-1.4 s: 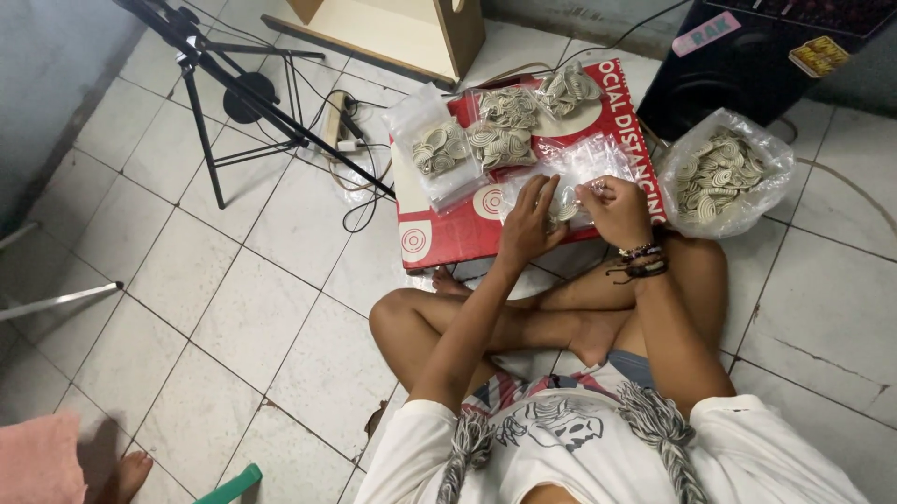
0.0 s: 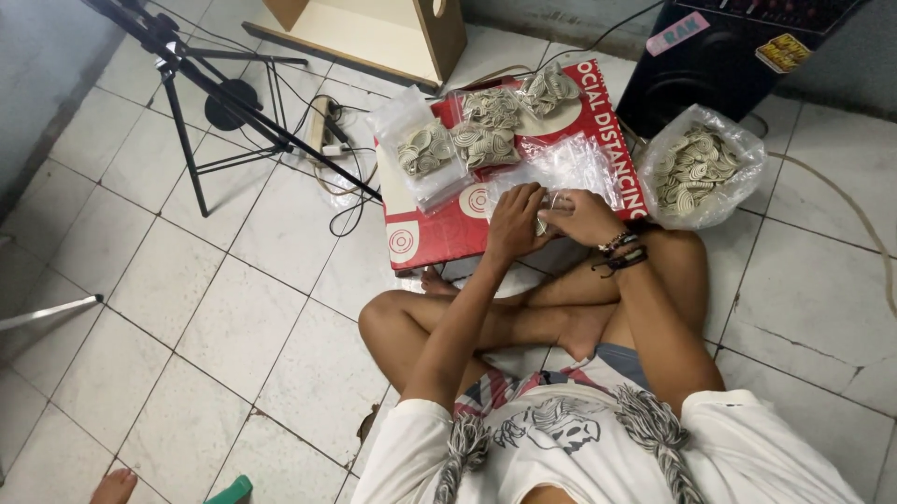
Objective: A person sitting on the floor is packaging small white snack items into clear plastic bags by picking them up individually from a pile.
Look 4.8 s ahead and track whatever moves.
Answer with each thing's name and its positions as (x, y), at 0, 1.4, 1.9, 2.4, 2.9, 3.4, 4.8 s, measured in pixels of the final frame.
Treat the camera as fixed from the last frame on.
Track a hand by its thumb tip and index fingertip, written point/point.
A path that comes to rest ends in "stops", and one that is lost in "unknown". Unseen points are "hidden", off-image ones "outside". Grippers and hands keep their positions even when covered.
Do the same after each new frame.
left hand: (555, 225)/(546, 187) (548, 228)/(542, 183) (561, 224)/(540, 178) (557, 221)/(541, 167) stops
right hand: (534, 219)/(553, 198) (535, 222)/(541, 200) (567, 203)/(568, 186) (677, 178)/(679, 172) (663, 205)/(666, 187) (651, 200)/(664, 188) (660, 198)/(662, 192)

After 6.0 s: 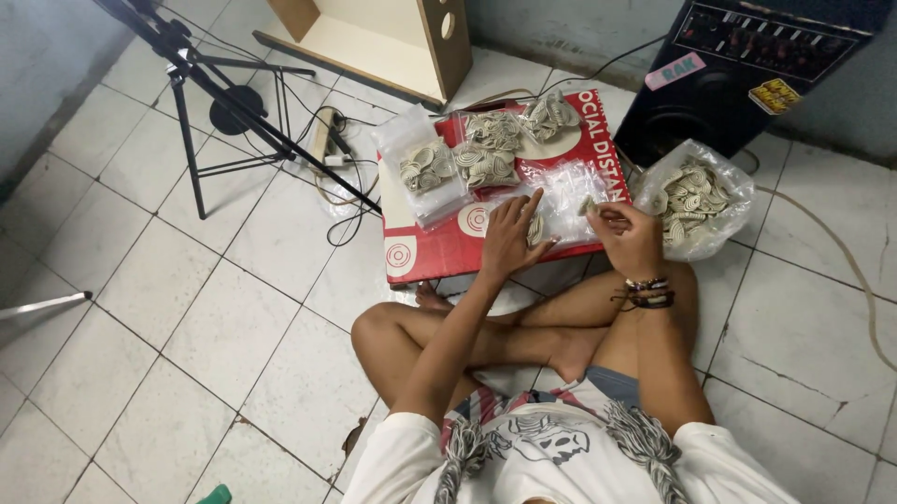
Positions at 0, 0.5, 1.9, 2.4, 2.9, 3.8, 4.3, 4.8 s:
striped white snack chip: (587, 206) (576, 211) (561, 215) (557, 221) (555, 221) (556, 222) (548, 225) hidden
right hand: (587, 217)/(600, 206) (580, 219)/(586, 214) (567, 217)/(565, 207) (564, 227)/(559, 218) (562, 223)/(559, 215) (562, 225)/(558, 215) (565, 214)/(553, 218) (552, 205)/(548, 241)

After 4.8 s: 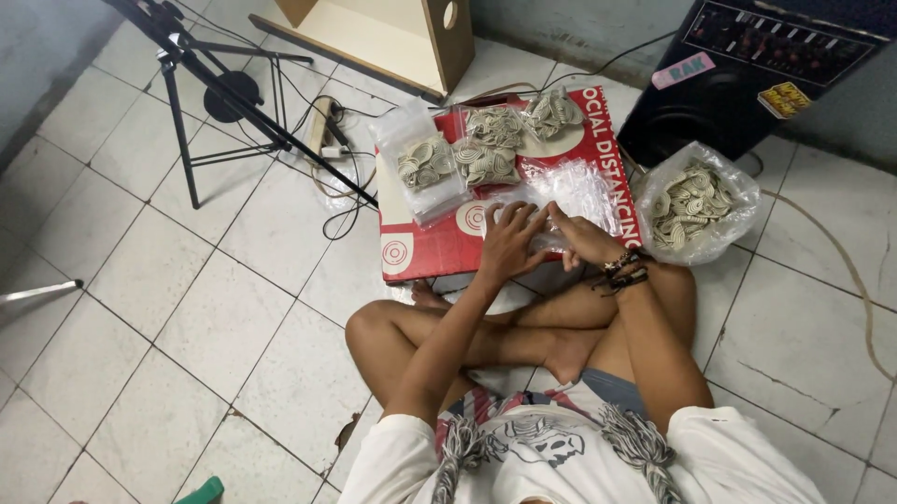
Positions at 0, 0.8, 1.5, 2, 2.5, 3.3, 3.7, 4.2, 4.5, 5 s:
striped white snack chip: hidden hidden hidden hidden hidden hidden (671, 222) (682, 212) (689, 204) (694, 186)
left hand: (554, 250)/(551, 205) (563, 256)/(557, 201) (559, 254)/(549, 197) (557, 243)/(542, 191) (557, 249)/(542, 196) (556, 247)/(542, 195) stops
right hand: (555, 206)/(549, 242) (552, 243)/(546, 240) (555, 243)/(550, 238) (655, 205)/(658, 200) (656, 228)/(662, 223) (661, 242)/(662, 233) (664, 230)/(675, 214) (670, 227)/(672, 213) (683, 214)/(692, 203) (685, 194)/(698, 186)

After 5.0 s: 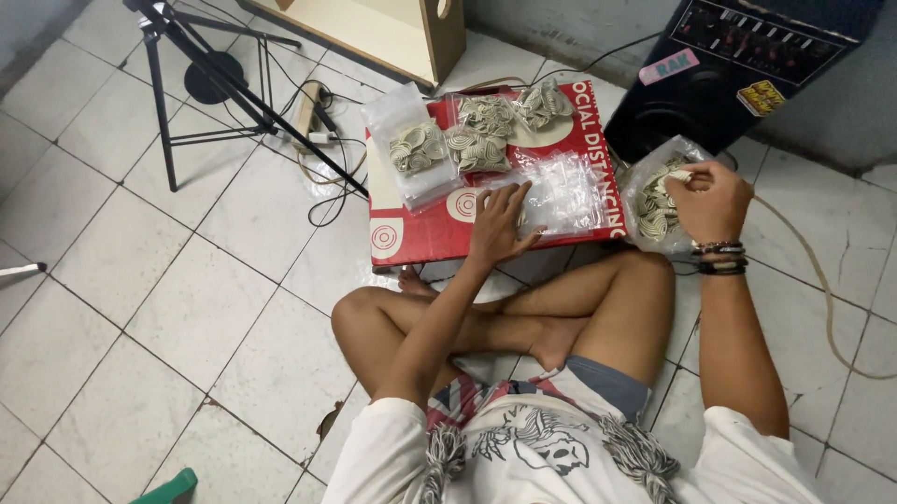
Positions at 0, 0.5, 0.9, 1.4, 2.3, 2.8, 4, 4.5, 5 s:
striped white snack chip: (680, 175) (557, 197) (568, 189) (555, 194) (552, 197) (543, 207) hidden hidden hidden
left hand: (543, 224)/(527, 180) (544, 238)/(528, 181) (541, 228)/(523, 179) (540, 230)/(525, 181) (539, 233)/(525, 181) (539, 236)/(531, 186) (546, 243)/(535, 188) stops
right hand: (671, 183)/(684, 175) (550, 209)/(556, 192) (556, 195)/(566, 179) (550, 206)/(554, 188) (545, 206)/(555, 191) (543, 215)/(546, 202) (562, 219)/(558, 212) (643, 231)/(643, 215) (644, 228)/(644, 208)

